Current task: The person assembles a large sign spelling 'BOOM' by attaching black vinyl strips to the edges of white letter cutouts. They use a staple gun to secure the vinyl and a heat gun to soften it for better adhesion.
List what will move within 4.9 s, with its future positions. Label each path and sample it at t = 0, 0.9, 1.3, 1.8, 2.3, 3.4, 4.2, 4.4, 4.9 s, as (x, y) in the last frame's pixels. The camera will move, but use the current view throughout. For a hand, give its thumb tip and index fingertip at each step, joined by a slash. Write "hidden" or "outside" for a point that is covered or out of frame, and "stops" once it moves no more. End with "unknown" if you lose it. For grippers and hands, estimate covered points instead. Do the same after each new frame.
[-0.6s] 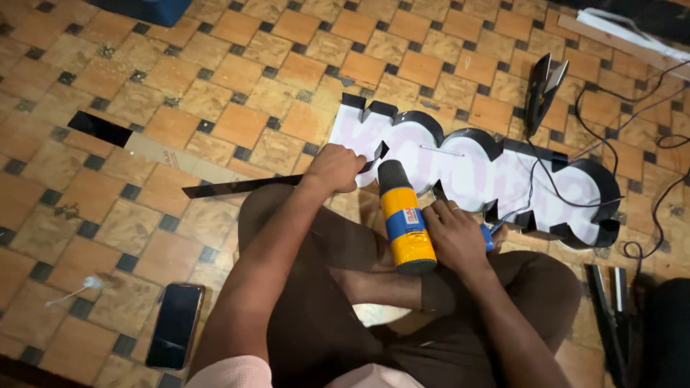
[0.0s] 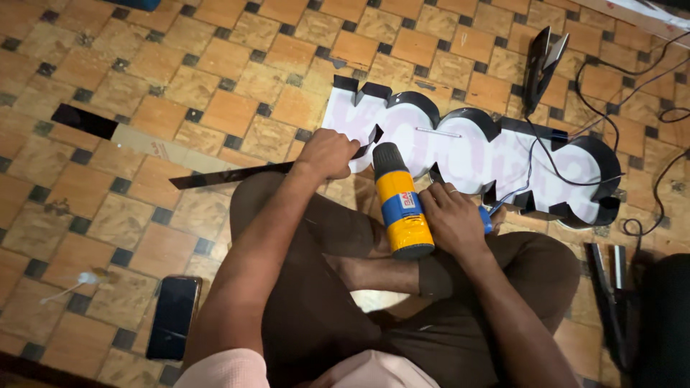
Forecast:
yellow and blue heat gun: (402, 205) (400, 204) (401, 203) (401, 205) (402, 205) (404, 204) (410, 192) (457, 150) (469, 76)
long black vinyl strip: (270, 169) (269, 168) (269, 167) (270, 168) (269, 169) (270, 170) (271, 162) (265, 156) (266, 169)
left hand: (341, 162)/(348, 150) (339, 161)/(348, 148) (339, 156)/(347, 145) (339, 157)/(347, 146) (339, 158)/(347, 146) (335, 162)/(347, 149) (341, 148)/(351, 141) (331, 147)/(344, 137) (331, 161)/(331, 155)
right hand: (426, 211)/(427, 199) (425, 212)/(426, 196) (426, 211)/(427, 195) (426, 213)/(427, 199) (426, 213)/(428, 198) (429, 211)/(430, 196) (440, 202)/(436, 186) (496, 163)/(487, 144) (490, 103)/(495, 84)

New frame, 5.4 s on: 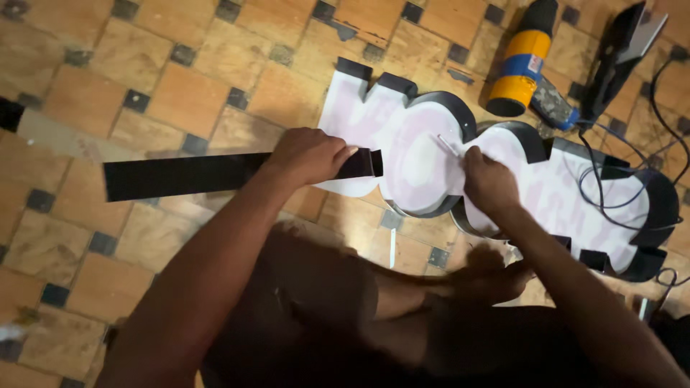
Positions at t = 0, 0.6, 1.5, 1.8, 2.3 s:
small thin metal tool: (448, 148) (363, 149) (368, 150) stops
left hand: (350, 149)/(335, 156) (339, 141)/(326, 150) stops
right hand: (461, 163)/(467, 156) (375, 173)/(375, 150) (380, 171)/(375, 155) (379, 177)/(376, 158) (381, 177)/(381, 158)

